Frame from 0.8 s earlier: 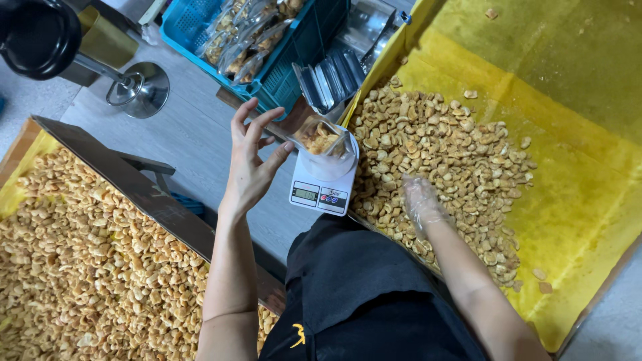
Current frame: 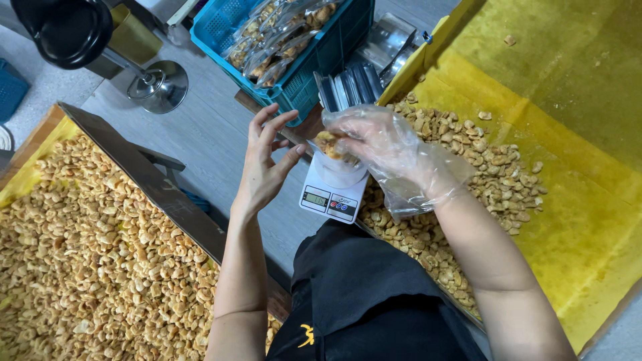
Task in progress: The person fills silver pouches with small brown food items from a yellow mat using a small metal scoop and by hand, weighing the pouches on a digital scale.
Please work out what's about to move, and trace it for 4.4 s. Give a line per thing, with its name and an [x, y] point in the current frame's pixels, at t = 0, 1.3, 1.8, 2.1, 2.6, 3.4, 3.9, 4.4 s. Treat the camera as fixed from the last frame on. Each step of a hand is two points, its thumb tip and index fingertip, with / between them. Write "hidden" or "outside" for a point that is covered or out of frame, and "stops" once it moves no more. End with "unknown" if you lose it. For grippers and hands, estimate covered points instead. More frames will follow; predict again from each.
clear and silver pouch: [338, 157] [338, 157] [338, 157] [340, 152] [358, 134] [522, 92] [491, 111] [497, 97]
handful of brown food pieces: [338, 146] [366, 129] [332, 147] hidden hidden hidden hidden hidden
left hand: [305, 148]/[295, 114] [307, 142]/[295, 106] [308, 144]/[297, 110] [332, 161]/[322, 122] [352, 119]/[353, 111] outside/[569, 12] [526, 84]/[540, 84] [529, 54]/[512, 51]
right hand: [338, 147]/[330, 126] [369, 141]/[360, 123] [374, 124]/[368, 108] [414, 130]/[410, 117] [409, 194]/[396, 187] [517, 166]/[503, 147] [503, 172]/[494, 141] [498, 161]/[481, 141]

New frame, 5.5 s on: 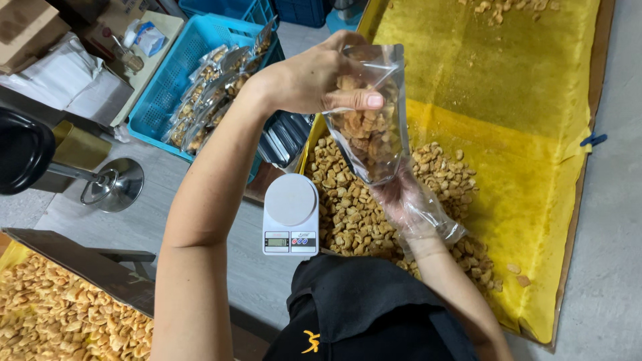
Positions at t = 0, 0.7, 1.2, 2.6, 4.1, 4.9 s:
clear and silver pouch: [371, 117] [422, 153] [379, 149] [390, 144] [383, 238] [368, 238]
left hand: [378, 117]/[377, 78] [419, 204]/[399, 172] [383, 184]/[353, 150] [386, 186]/[359, 138] [384, 184]/[379, 179] [374, 180]/[363, 179]
right hand: [405, 163]/[384, 144] [440, 183]/[427, 170] [391, 224]/[392, 214] [444, 192]/[439, 175] [397, 183]/[387, 176] [391, 178]/[382, 173]

